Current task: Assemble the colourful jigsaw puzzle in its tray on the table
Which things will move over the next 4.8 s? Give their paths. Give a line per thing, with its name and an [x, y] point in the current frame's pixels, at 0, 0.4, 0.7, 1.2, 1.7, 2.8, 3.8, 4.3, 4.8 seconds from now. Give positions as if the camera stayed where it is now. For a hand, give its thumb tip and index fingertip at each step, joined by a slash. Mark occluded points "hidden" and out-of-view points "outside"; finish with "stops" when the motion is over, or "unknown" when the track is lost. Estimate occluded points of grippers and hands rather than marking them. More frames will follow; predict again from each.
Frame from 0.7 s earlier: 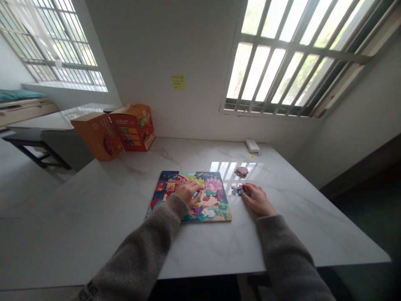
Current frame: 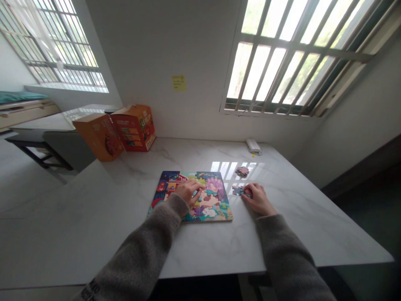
brown jigsaw piece: [247, 191] [244, 190] [215, 192] [208, 188] [178, 181] [161, 182] [163, 183] [166, 186] [130, 182]
teal patterned jigsaw piece: hidden hidden hidden [222, 197] [199, 195] [190, 189] [184, 183] [176, 185] [137, 184]
left hand: [200, 190]/[203, 190] [202, 190]/[205, 190] [210, 190]/[209, 190] [206, 189]/[201, 191] [177, 176]/[174, 176] [161, 177]/[159, 178] [164, 178]/[162, 179] [177, 188]/[175, 187] [139, 182]/[135, 179]
right hand: [243, 195]/[244, 190] [236, 192]/[241, 185] [211, 199]/[212, 188] [217, 195]/[213, 188] [213, 194]/[209, 194] [190, 192]/[185, 188] [179, 188]/[182, 186] [175, 192]/[172, 181] [236, 174]/[234, 171]

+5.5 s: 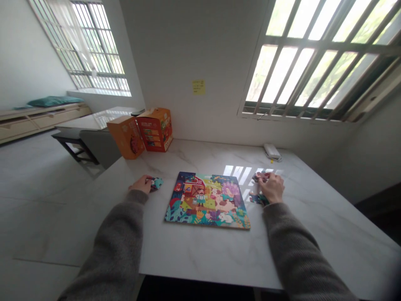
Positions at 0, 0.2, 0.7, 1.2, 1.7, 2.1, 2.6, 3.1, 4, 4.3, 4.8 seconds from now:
brown jigsaw piece: [149, 181] [146, 181] [138, 179] [189, 198] [191, 197] [192, 194] [185, 200] stops
brown jigsaw piece with teal corner: [260, 177] [256, 174] [236, 182] [210, 196] [195, 240] [195, 243] [195, 243] [195, 243] [195, 242] [195, 240] [200, 199]
left hand: [154, 179]/[152, 180] [150, 179]/[151, 179] [135, 177]/[136, 174] [189, 193]/[186, 193] [190, 193]/[185, 192] [191, 194]/[184, 194] [184, 195]/[180, 196] [179, 204]/[179, 204] stops
right hand: [260, 177]/[266, 176] [254, 178]/[257, 174] [235, 186]/[235, 178] [213, 203]/[209, 188] [201, 255]/[193, 241] [199, 199]/[196, 188] [189, 199]/[188, 200] [190, 200]/[190, 201] [194, 233]/[194, 231] [199, 255]/[200, 240] [201, 202]/[197, 193]

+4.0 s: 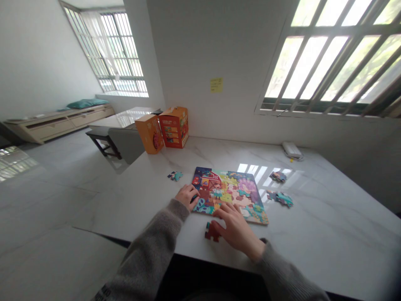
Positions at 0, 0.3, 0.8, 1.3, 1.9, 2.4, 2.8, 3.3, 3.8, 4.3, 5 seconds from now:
brown jigsaw piece with teal corner: [213, 231] [213, 229] [218, 192] [220, 188] [221, 189] [215, 195] [214, 194] [223, 187] [221, 183] [223, 184] [219, 188]
left hand: [197, 197]/[199, 198] [197, 197]/[199, 197] [197, 196]/[198, 196] [197, 195]/[198, 196] [197, 193]/[198, 195] [203, 200]/[205, 201] [202, 200]/[205, 201] [209, 209]/[213, 200] [210, 214]/[210, 201] [208, 216]/[209, 200] [202, 197]/[204, 196]
right hand: [213, 222]/[214, 220] [217, 242]/[218, 229] [221, 194]/[216, 185] [220, 189]/[221, 183] [222, 190]/[223, 180] [217, 194]/[217, 190] [217, 194]/[214, 190] [227, 184]/[225, 183] [223, 185]/[228, 187] [226, 184]/[226, 183] [223, 186]/[226, 188]

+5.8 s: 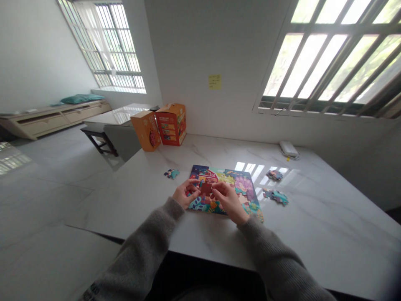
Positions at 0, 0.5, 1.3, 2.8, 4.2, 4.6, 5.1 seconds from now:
brown jigsaw piece with teal corner: [206, 189] [183, 178] [202, 185] [202, 186] [204, 183] stops
dark blue jigsaw piece: hidden hidden hidden hidden [273, 175] [273, 175] [242, 175]
left hand: [201, 192]/[200, 183] [180, 180]/[178, 175] [193, 185]/[194, 184] [193, 186]/[196, 183] [193, 183]/[196, 184] [194, 184]/[197, 185] [203, 184]/[205, 182]
right hand: [211, 190]/[213, 190] [216, 191]/[213, 190] [204, 180]/[200, 177] [206, 185]/[201, 183] [270, 175]/[269, 171] [275, 176]/[276, 176] [242, 181]/[241, 172]

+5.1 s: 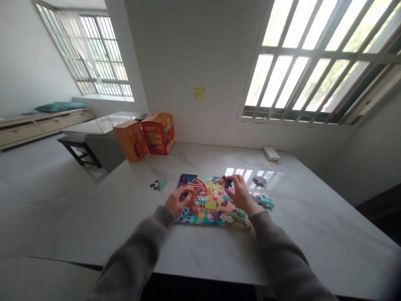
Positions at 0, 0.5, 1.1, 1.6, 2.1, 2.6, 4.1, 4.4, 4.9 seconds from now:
dark blue jigsaw piece: [229, 183] [200, 193] [198, 199] [201, 197] [197, 201] [219, 189] [200, 195] [204, 192] [203, 193]
red and orange jigsaw piece: hidden hidden [191, 194] [192, 190] [190, 195] [179, 192] [192, 203] stops
left hand: [190, 195]/[192, 193] [197, 197]/[198, 183] [193, 192]/[193, 191] [196, 197]/[195, 185] [195, 194]/[196, 191] [181, 186]/[182, 185] [197, 198]/[192, 200] [194, 196]/[195, 190] [199, 204]/[198, 188]
right hand: [228, 188]/[227, 180] [204, 204]/[201, 190] [202, 203]/[203, 196] [205, 200]/[208, 195] [201, 205]/[203, 196] [226, 185]/[222, 183] [205, 204]/[203, 194] [208, 200]/[207, 189] [208, 202]/[206, 189]

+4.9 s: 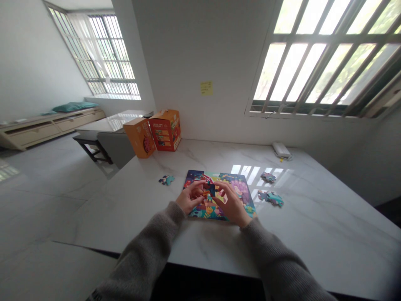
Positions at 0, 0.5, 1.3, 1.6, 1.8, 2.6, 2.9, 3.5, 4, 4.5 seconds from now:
red and orange jigsaw piece: [200, 196] [202, 197] [190, 191] [197, 195] [200, 195] [201, 193] [202, 192] [201, 192] hidden hidden
left hand: [206, 199]/[206, 183] [206, 196]/[200, 191] [191, 190]/[197, 189] [194, 195]/[199, 195] [196, 197]/[201, 192] stops
right hand: [215, 197]/[213, 184] [216, 196]/[211, 187] [216, 196]/[213, 191] [211, 195]/[207, 190] [210, 195]/[206, 191] [215, 190]/[211, 183] [212, 192]/[205, 182] [210, 194]/[203, 188] [240, 194]/[235, 191] [277, 199]/[280, 194]

